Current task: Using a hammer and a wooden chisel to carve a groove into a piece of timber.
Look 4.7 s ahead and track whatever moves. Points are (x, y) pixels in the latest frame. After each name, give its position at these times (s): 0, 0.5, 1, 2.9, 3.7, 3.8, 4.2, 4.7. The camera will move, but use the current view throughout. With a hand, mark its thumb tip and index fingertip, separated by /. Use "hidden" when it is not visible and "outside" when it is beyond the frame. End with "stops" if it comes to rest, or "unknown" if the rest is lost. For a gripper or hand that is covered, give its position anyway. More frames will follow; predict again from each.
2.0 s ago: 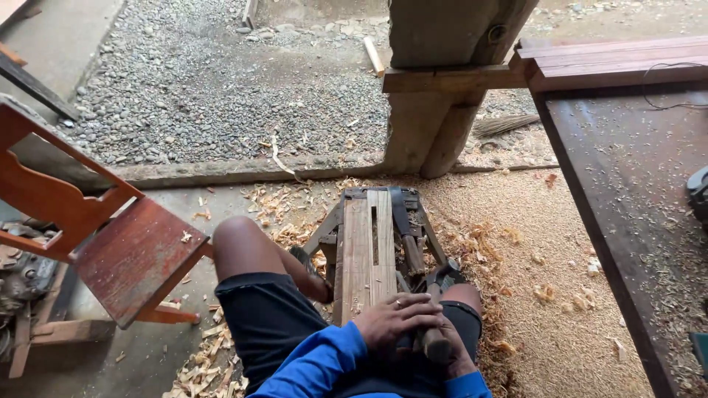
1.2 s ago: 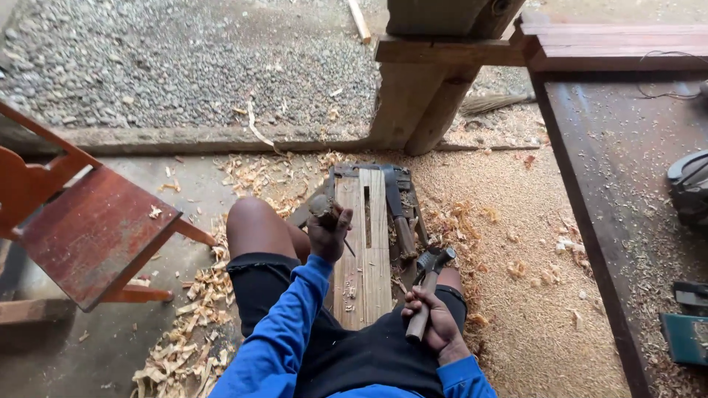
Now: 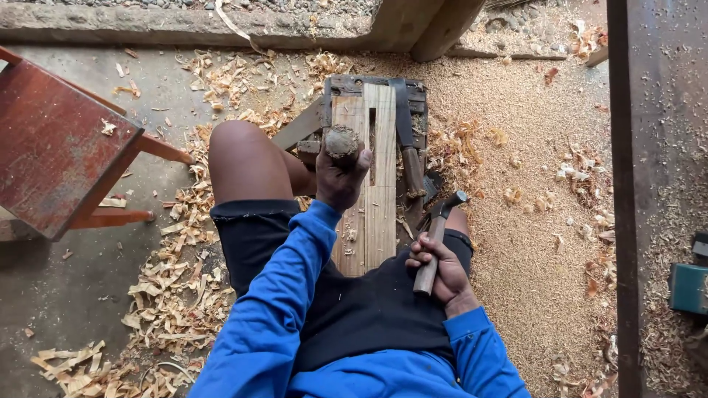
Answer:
claw hammer with wooden handle: (436, 235) (436, 235) (436, 233) (438, 233) (402, 177) (402, 176) (466, 173) (453, 212)
chisel with worn wooden handle: (342, 148) (345, 149) (348, 151) (354, 157) (355, 184) (356, 183) (361, 177) (360, 146)
left hand: (368, 152)/(361, 151) (370, 153)/(362, 153) (372, 156)/(366, 149) (379, 159)/(366, 145) (375, 166)/(373, 147) (384, 174)/(376, 148) (392, 174)/(385, 163) (385, 146)/(374, 142)
right hand: (426, 237)/(424, 240) (427, 236)/(424, 239) (426, 235)/(424, 238) (429, 234)/(427, 237) (400, 205)/(424, 174) (399, 205)/(423, 172) (438, 219)/(460, 189) (440, 233)/(443, 237)

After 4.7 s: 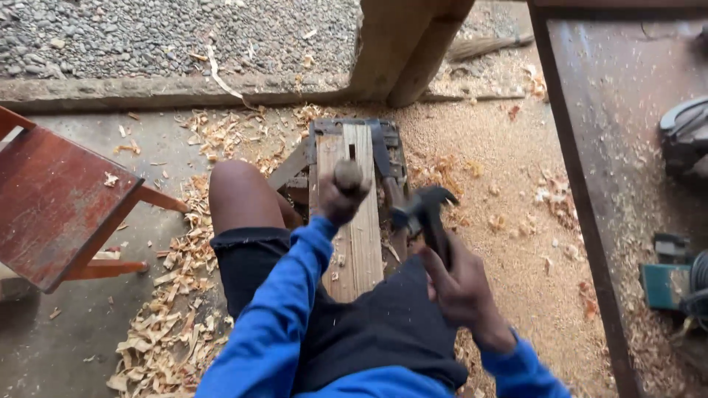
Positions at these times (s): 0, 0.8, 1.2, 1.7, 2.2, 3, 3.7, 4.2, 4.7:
claw hammer with wooden handle: (434, 230) (438, 291) (437, 290) (434, 290) (433, 289) (379, 203) (462, 264) (470, 261) (464, 253)
chisel with worn wooden handle: (347, 179) (346, 192) (342, 192) (338, 193) (320, 194) (337, 211) (368, 120) (352, 148) (347, 140)
left hand: (369, 178)/(359, 175) (373, 194)/(361, 190) (371, 194)/(361, 194) (367, 194)/(357, 192) (344, 188)/(336, 191) (348, 185)/(354, 182) (392, 124)/(375, 105) (386, 151)/(376, 146) (380, 143)/(368, 140)
right hand: (423, 250)/(428, 254) (434, 282)/(427, 298) (433, 280)/(426, 297) (431, 280)/(424, 296) (430, 279)/(423, 297) (382, 230)/(404, 215) (467, 257)/(455, 268) (472, 263)/(462, 282) (466, 253)/(453, 268)

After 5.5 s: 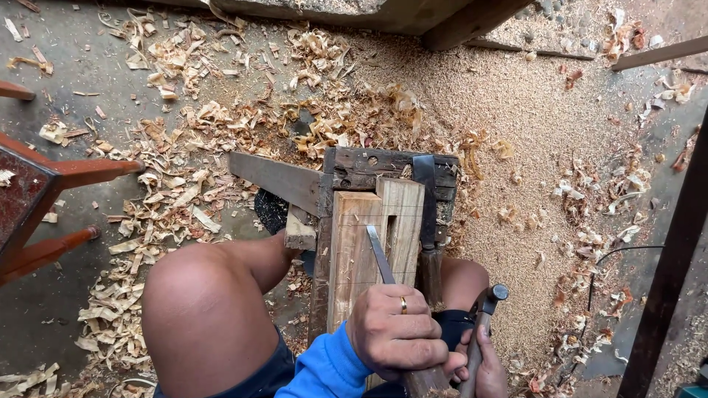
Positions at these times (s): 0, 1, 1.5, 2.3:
claw hammer with wooden handle: (480, 329) (622, 326) (625, 378) (473, 321)
chisel with worn wooden handle: (398, 310) (402, 230) (398, 204) (426, 303)
left hand: (461, 367)/(437, 353) (439, 232)/(425, 216) (429, 219)/(417, 199) (468, 257)/(453, 240)
right hand: (486, 328)/(464, 338) (583, 355)/(567, 315) outside/(584, 387) (461, 335)/(447, 337)

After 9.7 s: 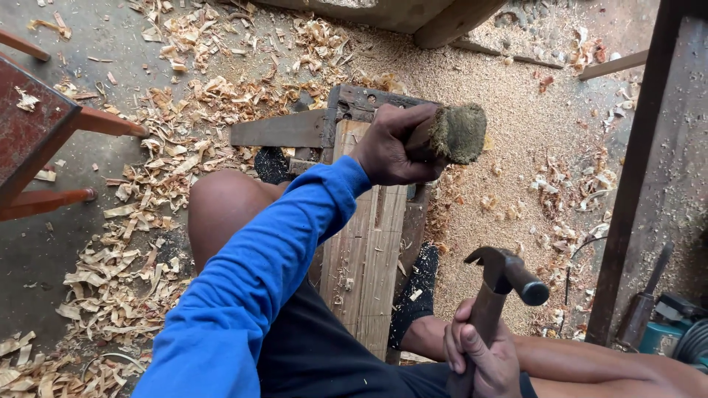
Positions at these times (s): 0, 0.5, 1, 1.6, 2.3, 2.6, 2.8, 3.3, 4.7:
claw hammer with wooden handle: (489, 307) (658, 231) (690, 236) (533, 315) (507, 292) (503, 290) (502, 289) (499, 287) (495, 205)
chisel with worn wooden handle: (431, 138) (423, 138) (419, 144) (438, 125) (429, 131) (436, 134) (437, 134) (434, 129) (407, 146)
left hand: (441, 167)/(450, 120) (430, 163)/(436, 121) (430, 169)/(430, 143) (464, 155)/(449, 126) (448, 157)/(444, 127) (452, 161)/(444, 133) (453, 162)/(451, 131) (451, 157)/(445, 124) (433, 175)/(432, 128)
right hand: (470, 328)/(460, 315) (634, 246)/(590, 210) (501, 222)/(506, 220) (530, 322)/(509, 319) (504, 298)/(485, 303) (501, 296)/(482, 301) (501, 295)/(481, 300) (497, 293)/(478, 299) (473, 237)/(488, 237)

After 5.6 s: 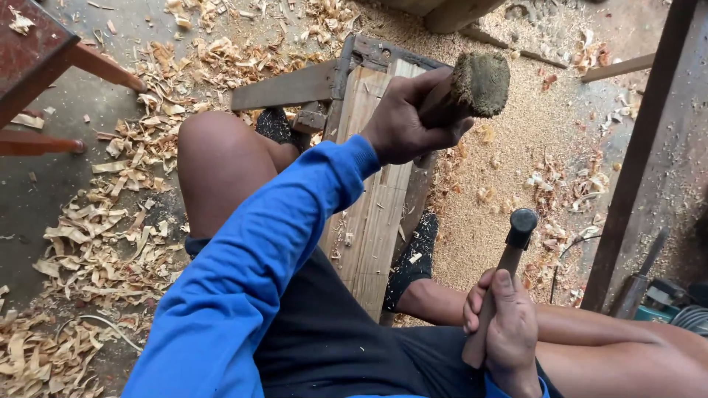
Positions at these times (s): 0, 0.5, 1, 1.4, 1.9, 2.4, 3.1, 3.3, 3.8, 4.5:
claw hammer with wooden handle: (504, 271) (500, 268) (498, 267) (498, 266) (519, 256) (519, 171) (512, 289) (503, 284) (496, 281) (499, 278)
chisel with worn wooden handle: (451, 97) (449, 98) (450, 92) (450, 127) (451, 130) (437, 131) (455, 133) (455, 125) (450, 122) (447, 144)
left hand: (467, 127)/(466, 96) (465, 128)/(463, 99) (465, 123)/(464, 86) (460, 156)/(459, 121) (454, 162)/(456, 126) (444, 165)/(451, 133) (471, 164)/(474, 133) (468, 156)/(465, 131) (466, 151)/(468, 115) (458, 175)/(459, 140)
right hand: (507, 273)/(483, 283) (503, 271)/(480, 279) (500, 270)/(477, 279) (500, 268)/(476, 277) (504, 265)/(482, 277) (496, 201)/(503, 211) (507, 295)/(487, 298) (500, 291)/(480, 296) (495, 287)/(474, 291) (498, 285)/(477, 288)

